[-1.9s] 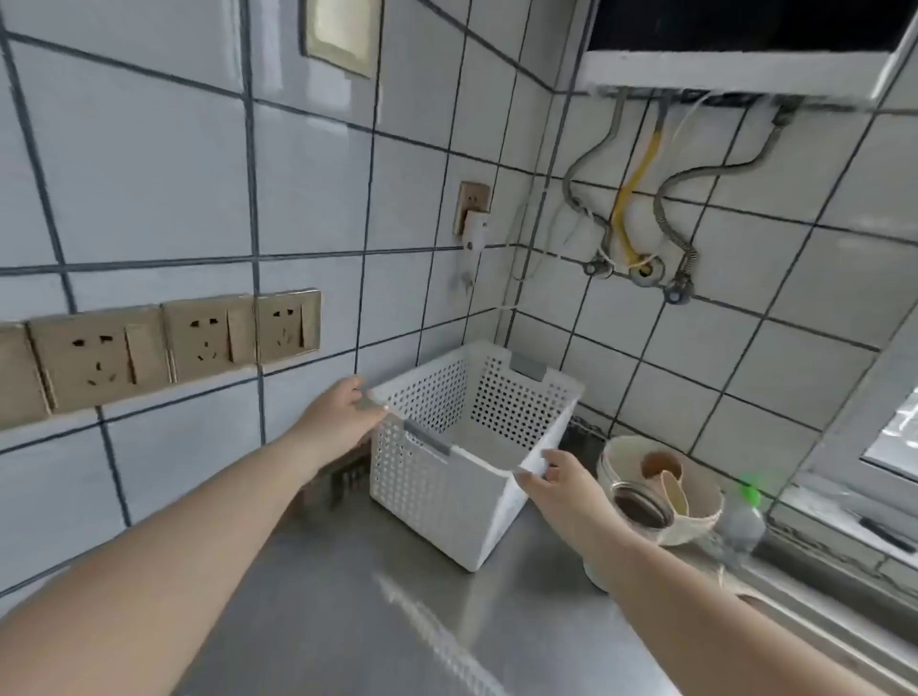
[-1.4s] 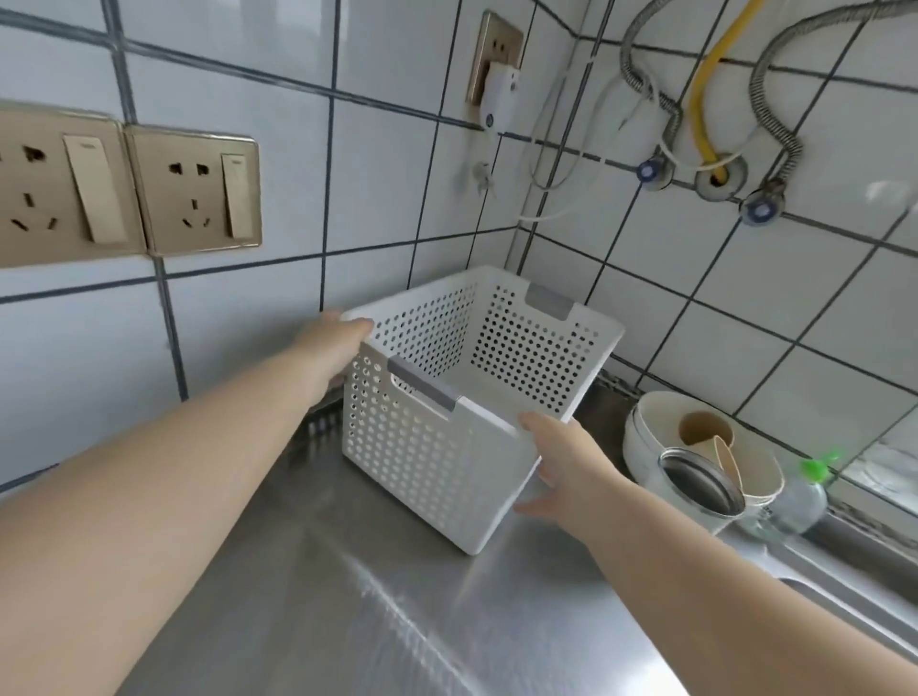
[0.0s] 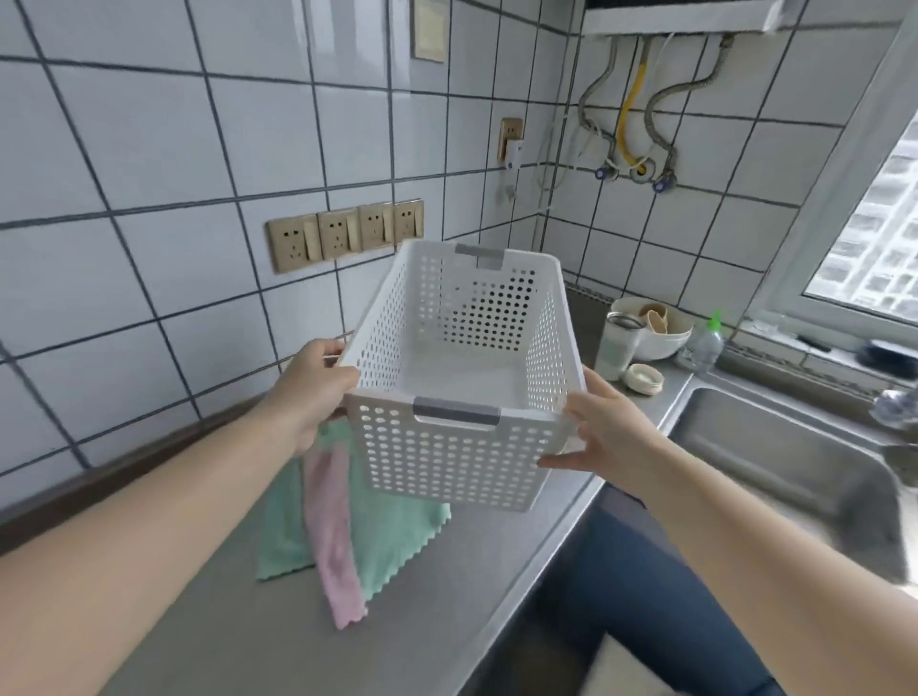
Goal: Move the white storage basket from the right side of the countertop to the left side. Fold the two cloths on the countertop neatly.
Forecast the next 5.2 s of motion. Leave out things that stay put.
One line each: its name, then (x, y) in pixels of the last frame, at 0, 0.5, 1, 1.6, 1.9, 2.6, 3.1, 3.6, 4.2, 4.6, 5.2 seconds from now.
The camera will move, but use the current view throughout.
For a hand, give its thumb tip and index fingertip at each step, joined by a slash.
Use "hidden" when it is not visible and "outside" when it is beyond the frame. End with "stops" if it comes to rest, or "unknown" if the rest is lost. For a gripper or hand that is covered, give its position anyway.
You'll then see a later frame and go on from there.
white perforated storage basket: (465, 376) (244, 468) (33, 601) (27, 598) (30, 582) (22, 580) (22, 580) (22, 580) hidden hidden hidden
left hand: (351, 377)/(354, 352) (66, 548)/(56, 499) outside outside outside outside outside unknown
right hand: (562, 416)/(541, 360) (387, 494)/(342, 428) (211, 563)/(149, 526) (189, 549)/(149, 511) (182, 531)/(141, 497) (161, 508)/(177, 474) (96, 583)/(119, 514) unknown

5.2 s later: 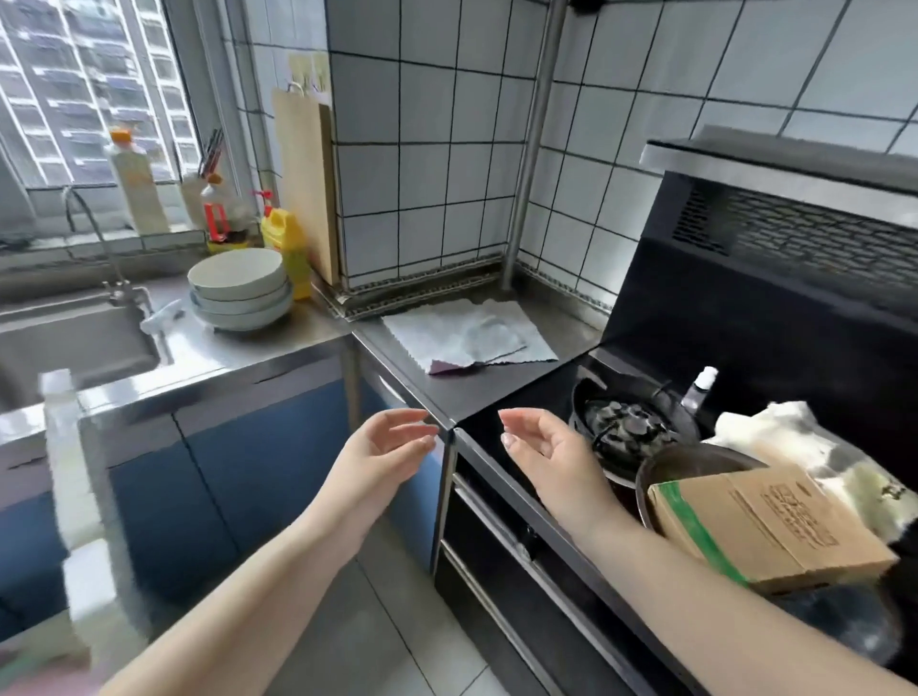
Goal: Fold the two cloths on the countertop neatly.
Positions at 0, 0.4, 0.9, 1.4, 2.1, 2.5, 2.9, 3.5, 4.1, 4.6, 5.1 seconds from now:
pink and grey scalloped cloth: (453, 334) (453, 334) (453, 334) (449, 335) (460, 328) (481, 298) (446, 282) (391, 352) (401, 362) stops
left hand: (432, 435)/(433, 414) (385, 350)/(387, 338) (386, 329)/(389, 325) (390, 333)/(408, 331) (416, 295)/(424, 298) (429, 241)/(438, 243) (398, 223)/(402, 225) (354, 303)/(350, 306) (383, 308)/(378, 312) (381, 315)/(373, 316) (378, 316)/(382, 315)
right hand: (500, 437)/(496, 415) (445, 355)/(440, 340) (436, 355)/(433, 347) (442, 376)/(437, 373) (491, 333)/(487, 337) (511, 291)/(512, 291) (489, 277)/(485, 280) (444, 348)/(443, 352) (459, 357)/(459, 359) (461, 361)/(461, 363) (452, 347)/(459, 350)

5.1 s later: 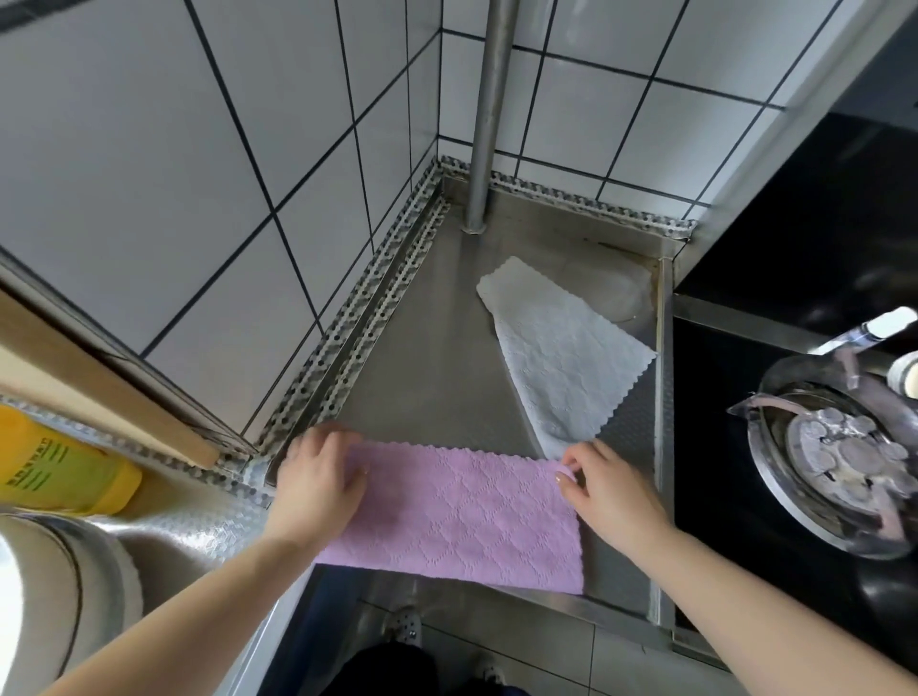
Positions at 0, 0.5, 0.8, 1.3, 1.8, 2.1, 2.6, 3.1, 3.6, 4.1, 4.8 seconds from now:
pink and grey scalloped cloth: (456, 515) (452, 512) (451, 512) (456, 515) (447, 526) (446, 523) (454, 536) (454, 519) (455, 517) (455, 488) (454, 449)
left hand: (357, 465)/(352, 443) (443, 530)/(437, 494) (444, 533)/(430, 482) (416, 540)/(390, 480) (421, 567)/(422, 585) (419, 562)/(410, 585) (396, 518)/(389, 518) (382, 491)/(394, 457) (376, 569)/(433, 521) (423, 561)/(428, 502) (417, 432)/(404, 456)
right hand: (558, 470)/(565, 461) (457, 527)/(458, 488) (474, 543)/(475, 491) (510, 547)/(515, 500) (464, 486)/(435, 460) (479, 489)/(437, 462) (525, 544)/(498, 510) (527, 556)/(499, 521) (537, 600)/(482, 550) (507, 504)/(501, 514) (498, 426)/(509, 442)

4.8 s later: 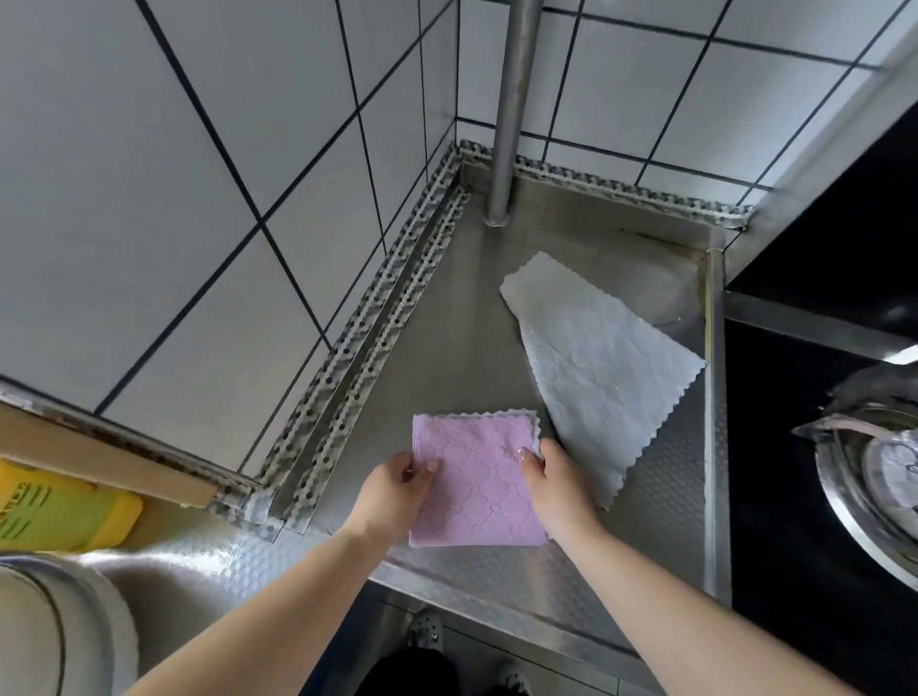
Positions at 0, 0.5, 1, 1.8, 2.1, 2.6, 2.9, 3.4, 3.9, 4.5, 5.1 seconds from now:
pink and grey scalloped cloth: (476, 479) (475, 481) (478, 477) (473, 480) (473, 481) (474, 476) (440, 473) (390, 473) (374, 469) stops
left hand: (434, 456)/(421, 484) (431, 461)/(434, 478) (440, 471)/(432, 466) (473, 476)/(461, 435) (474, 473)/(444, 424) (483, 564)/(484, 492) (415, 540)/(432, 495) (396, 523)/(404, 494) (553, 425)/(558, 408) (585, 286)/(593, 248) (561, 275)/(570, 265)
right hand: (526, 450)/(539, 471) (509, 444)/(523, 426) (523, 420)/(532, 430) (480, 478)/(478, 441) (487, 483)/(495, 436) (520, 504)/(511, 455) (481, 518)/(472, 468) (471, 508)/(462, 454) (631, 453)/(632, 417) (680, 362)/(675, 340) (679, 342)/(679, 339)

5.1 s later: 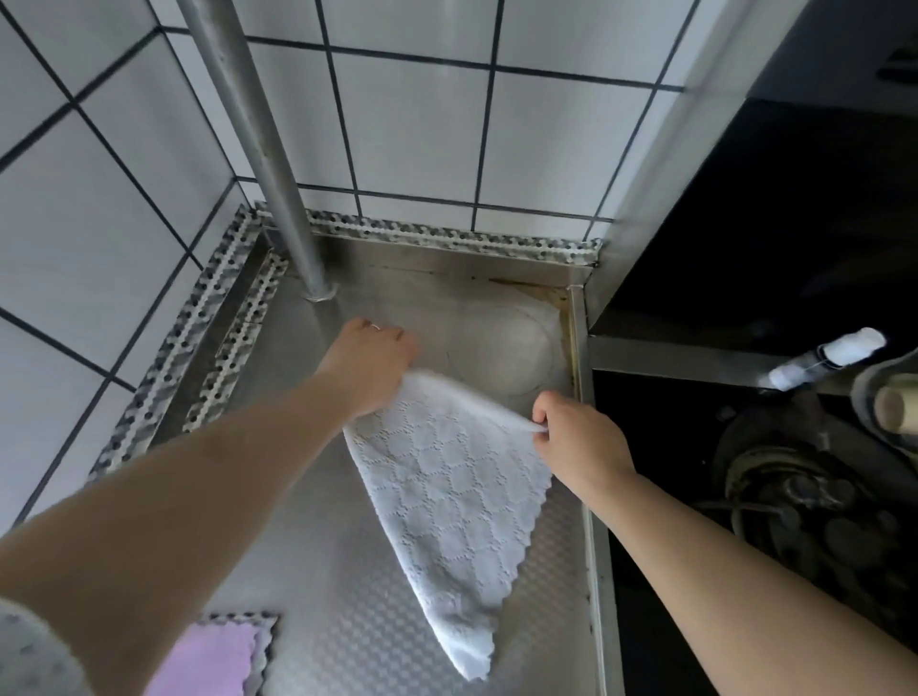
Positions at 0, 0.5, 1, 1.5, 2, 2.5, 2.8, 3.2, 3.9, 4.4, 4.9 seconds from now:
grey and pink scalloped cloth: (452, 495) (447, 486) (315, 533) outside outside outside outside outside (441, 686) (426, 689) outside
left hand: (397, 360)/(408, 344) (295, 335)/(293, 332) (90, 341)/(110, 341) outside (266, 631)/(262, 644) (291, 585)/(277, 614) (297, 573)/(287, 596) (346, 619)/(345, 580) outside/(387, 620) outside outside
right hand: (543, 423)/(542, 419) (586, 412)/(602, 426) (684, 434)/(682, 419) outside outside (604, 662)/(608, 667) (600, 650)/(605, 645) (532, 676)/(532, 624) outside/(513, 644) (482, 661)/(434, 618) outside/(467, 670)

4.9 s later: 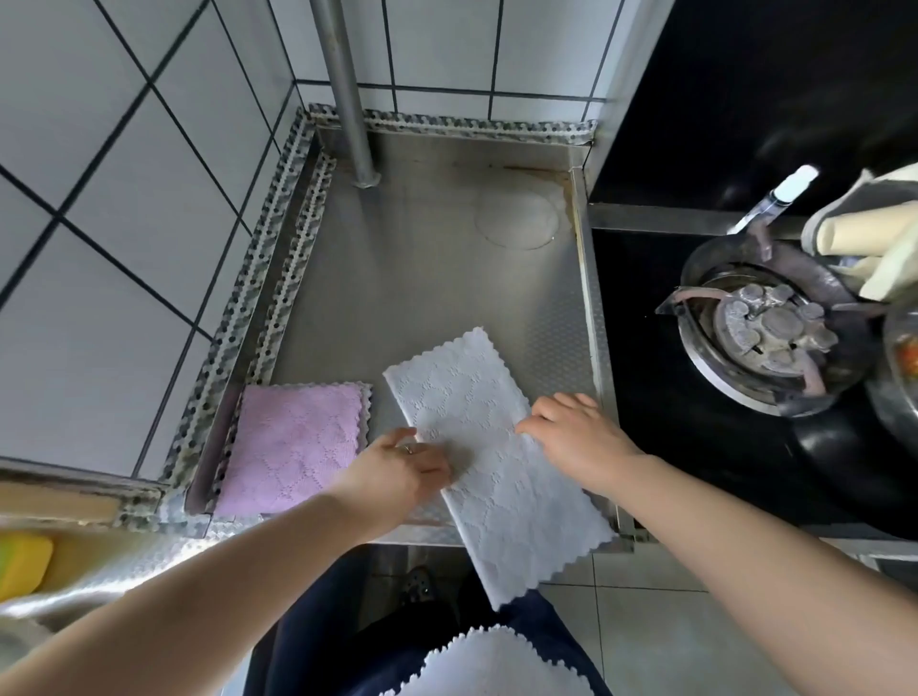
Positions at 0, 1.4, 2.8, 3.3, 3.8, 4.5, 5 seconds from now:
grey and pink scalloped cloth: (491, 462) (507, 425) (499, 420) (501, 415) (473, 433) (296, 444) (302, 442)
left hand: (385, 511)/(440, 500) (467, 440)/(447, 458) (491, 429)/(482, 389) (471, 423)/(436, 371) (423, 415)/(437, 404) (224, 455)/(234, 403) (253, 446)/(255, 398)
right hand: (551, 429)/(507, 409) (553, 435)/(548, 451) (509, 440)/(504, 398) (532, 416)/(534, 375) (523, 421)/(514, 400) (354, 435)/(353, 399) (328, 437)/(339, 392)

